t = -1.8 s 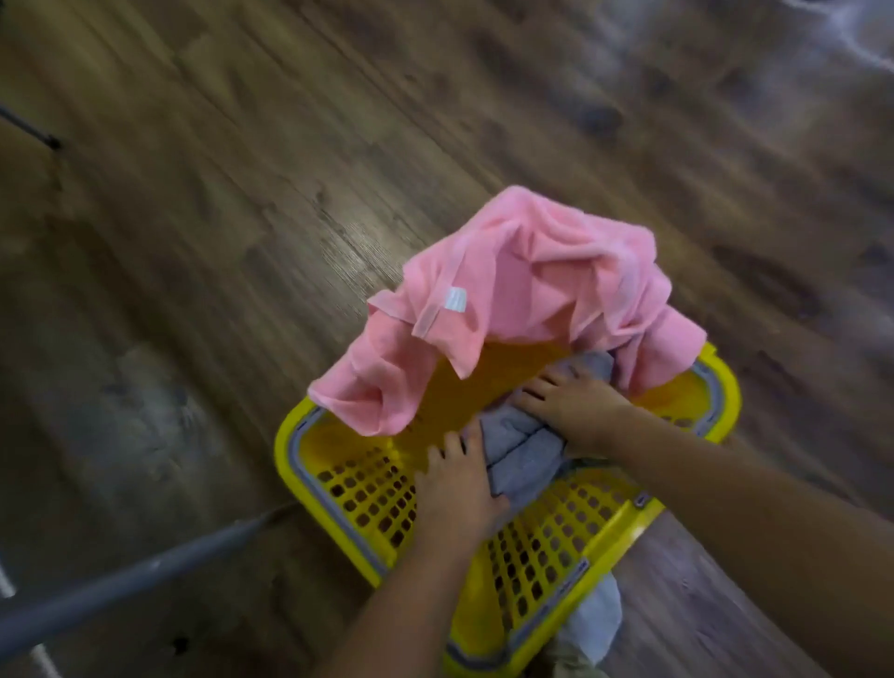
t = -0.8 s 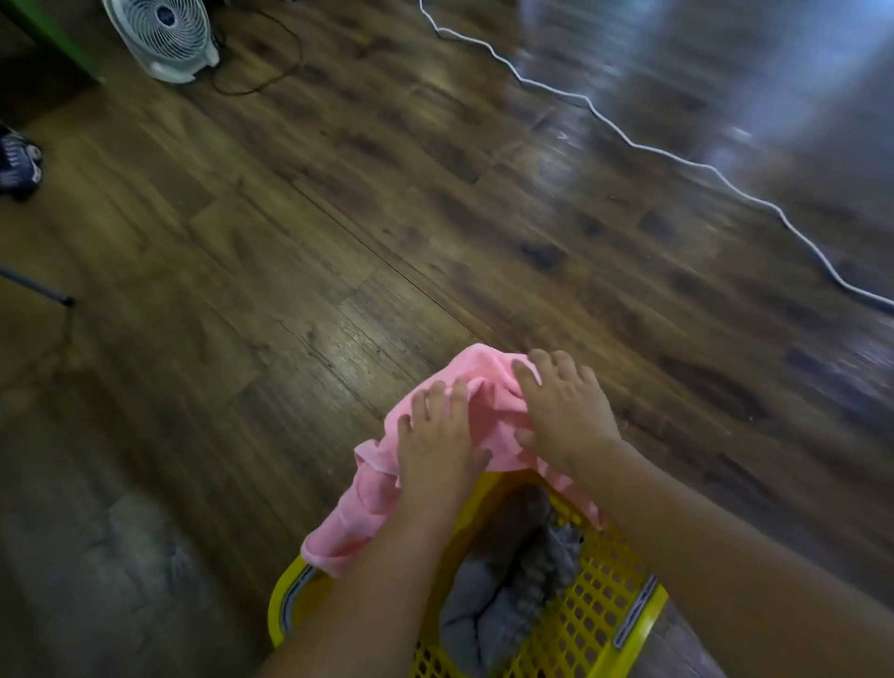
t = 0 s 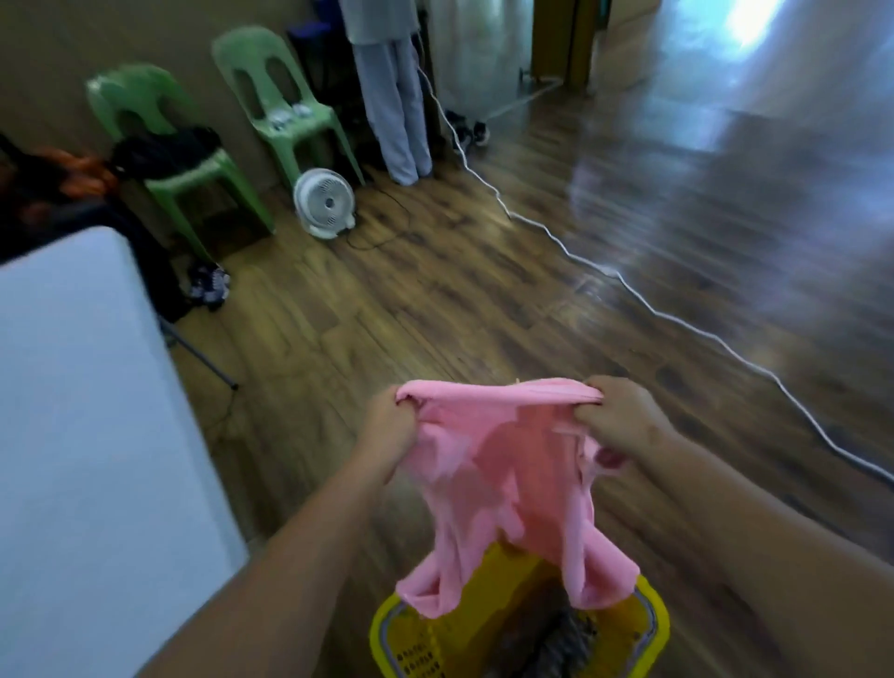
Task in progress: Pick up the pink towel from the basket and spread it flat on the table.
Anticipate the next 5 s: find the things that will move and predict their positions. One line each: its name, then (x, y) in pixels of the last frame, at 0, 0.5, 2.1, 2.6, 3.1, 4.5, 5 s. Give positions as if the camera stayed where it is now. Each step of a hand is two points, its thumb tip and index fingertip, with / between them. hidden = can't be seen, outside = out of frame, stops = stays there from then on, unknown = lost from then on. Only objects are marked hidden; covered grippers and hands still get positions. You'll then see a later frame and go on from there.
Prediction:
pink towel: (506, 468) (393, 370) outside outside outside hidden outside
left hand: (403, 394)/(422, 397) outside outside unknown
right hand: (577, 408)/(584, 412) (506, 181)/(506, 187) outside unknown

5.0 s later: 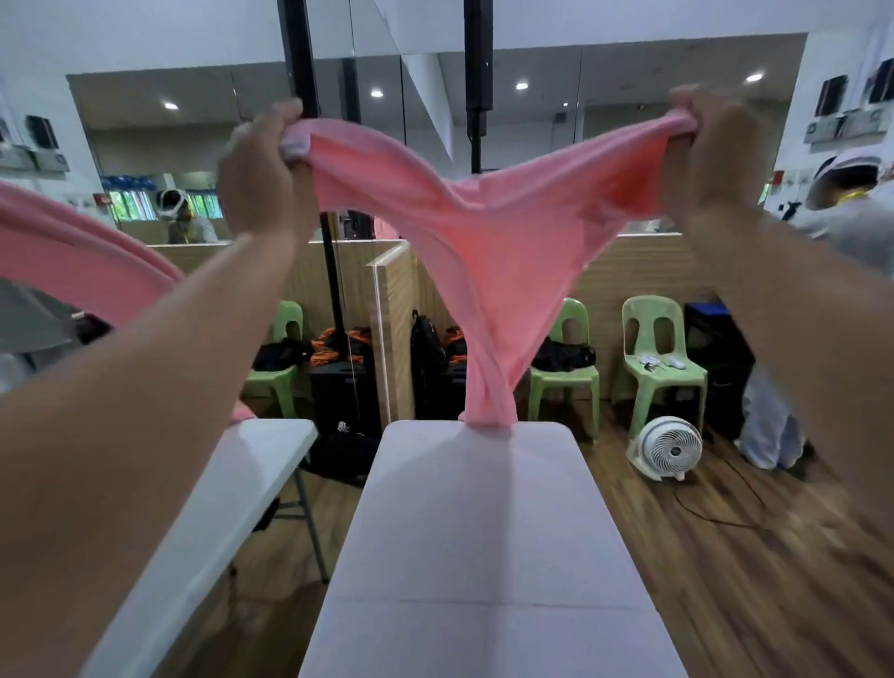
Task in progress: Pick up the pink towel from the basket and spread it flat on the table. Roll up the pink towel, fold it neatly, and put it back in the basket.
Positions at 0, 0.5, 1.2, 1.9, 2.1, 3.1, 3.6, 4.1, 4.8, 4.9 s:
pink towel: (500, 252) (502, 416) (493, 622) outside outside outside outside outside outside outside
left hand: (275, 126)/(285, 103) (263, 423)/(284, 411) outside outside outside outside outside outside outside outside
right hand: (699, 113)/(679, 101) (740, 448)/(726, 449) outside unknown

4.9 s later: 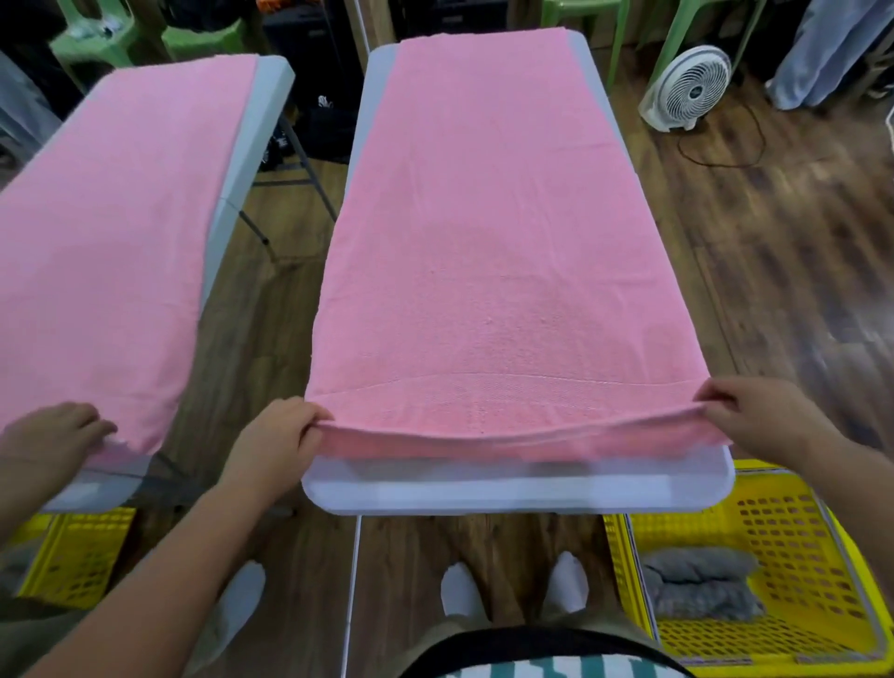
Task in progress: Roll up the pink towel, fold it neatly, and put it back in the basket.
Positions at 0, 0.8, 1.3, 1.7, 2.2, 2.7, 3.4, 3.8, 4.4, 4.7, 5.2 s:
pink towel: (500, 238) (500, 245) (501, 243) (504, 238) (505, 242) (509, 250) (514, 242) (517, 252) (520, 267) (526, 289) (522, 290)
left hand: (314, 428)/(327, 424) (316, 456)/(324, 467) (347, 423)/(351, 398) (337, 431)/(347, 426) (344, 419)/(347, 406) (333, 410)/(339, 420) (340, 401)/(343, 410) (345, 364)/(344, 364) (340, 431)/(347, 412) (301, 453)/(311, 418) (329, 434)/(346, 420)
right hand: (713, 413)/(701, 412) (707, 449)/(694, 444) (659, 404)/(658, 388) (699, 422)/(691, 421) (678, 407)/(669, 388) (692, 403)/(681, 398) (679, 406)/(671, 407) (672, 361)/(666, 354) (665, 428)/(660, 422) (678, 459)/(668, 449) (666, 416)/(674, 423)

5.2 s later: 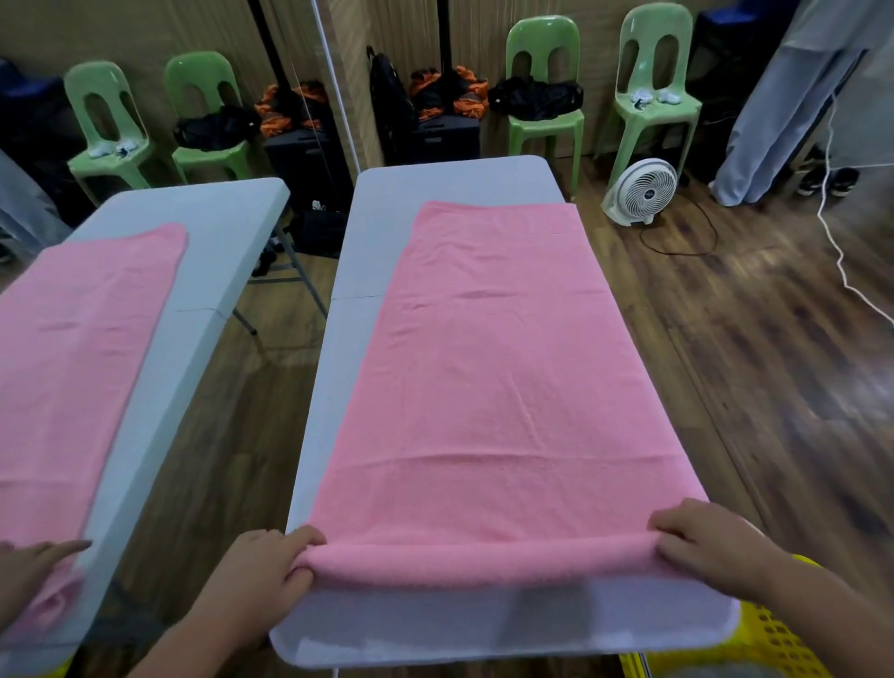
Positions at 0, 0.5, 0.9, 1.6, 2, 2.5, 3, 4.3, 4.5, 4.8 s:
pink towel: (500, 405) (506, 385) (496, 346) (477, 335) (475, 318) (507, 329) (530, 342) (454, 328) (433, 327) (442, 331)
left hand: (300, 573)/(320, 554) (312, 523)/(322, 510) (449, 396)/(452, 370) (362, 378)/(359, 380) (358, 379)/(359, 380) (426, 394)/(440, 392) (446, 382)/(442, 376) (94, 97)/(91, 81) (180, 251)/(193, 217) (314, 407)/(305, 407)
right hand: (657, 538)/(667, 545) (638, 491)/(634, 487) (465, 407)/(465, 380) (484, 322)/(480, 310) (390, 285)/(389, 290) (533, 338)/(529, 335) (486, 346)/(458, 339) (350, 177)/(348, 166) (354, 221)/(348, 199) (433, 333)/(439, 326)

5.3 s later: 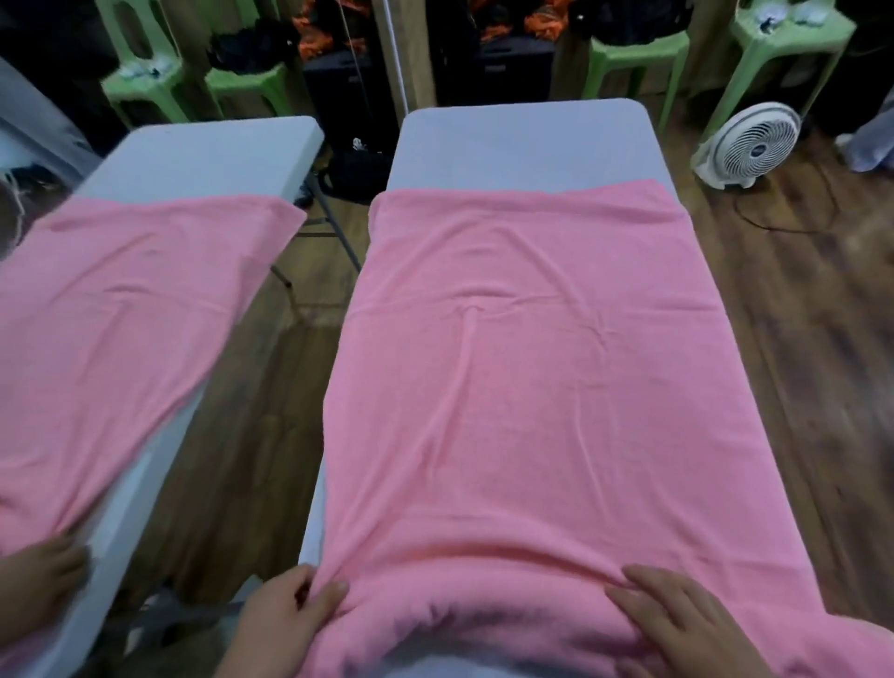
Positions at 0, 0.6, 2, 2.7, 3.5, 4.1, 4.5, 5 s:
pink towel: (545, 433) (537, 426) (544, 458) (534, 441) (539, 434) (533, 439) (535, 432) (536, 441)
left hand: (344, 582)/(318, 609) (410, 486)/(413, 445) outside/(376, 615) (294, 565)/(290, 509) (390, 535)/(389, 522) (340, 537)/(359, 500) (379, 544)/(392, 499) (380, 483)/(387, 465)
right hand: (627, 665)/(618, 600) (623, 502)/(620, 458) outside/(702, 625) (740, 566)/(736, 542) (681, 552)/(671, 522) (691, 536)/(678, 528) (666, 582)/(640, 518) (659, 491)/(655, 487)

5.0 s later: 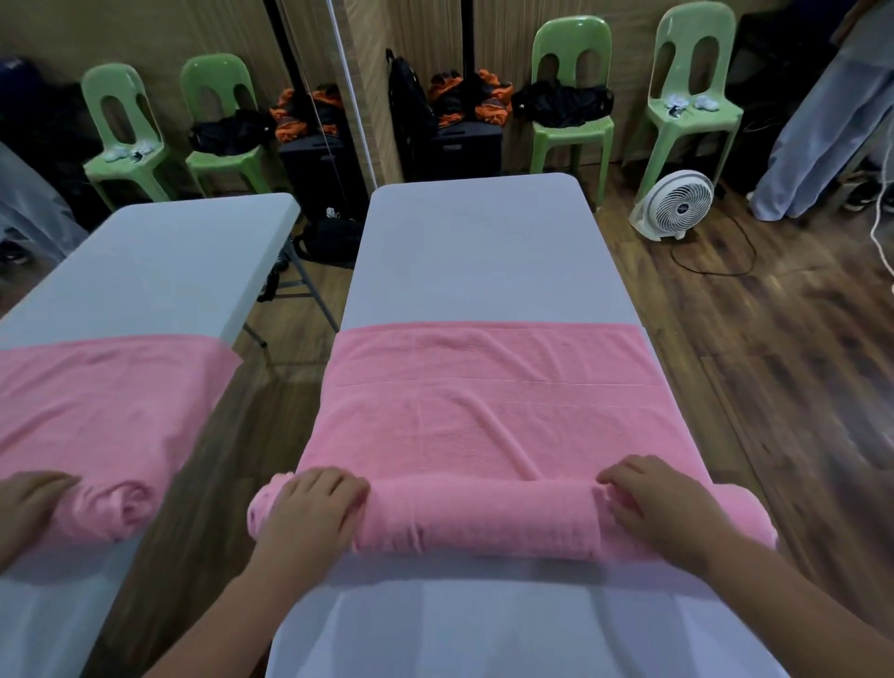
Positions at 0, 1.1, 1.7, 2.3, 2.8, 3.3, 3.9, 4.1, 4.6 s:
pink towel: (500, 468) (495, 478) (501, 464) (491, 430) (492, 429) (502, 490) (504, 472) (558, 445) outside
left hand: (359, 520)/(365, 503) (360, 555)/(379, 511) (374, 515)/(376, 470) (371, 433)/(365, 403) (427, 496)/(393, 485) (484, 546)/(490, 457) (466, 497)/(466, 430) (514, 473)/(516, 400) outside
right hand: (609, 505)/(607, 502) (626, 556)/(605, 513) (603, 518)/(599, 472) (604, 426)/(600, 396) (573, 512)/(585, 479) (555, 539)/(508, 450) (547, 504)/(515, 430) (605, 485)/(573, 402) outside

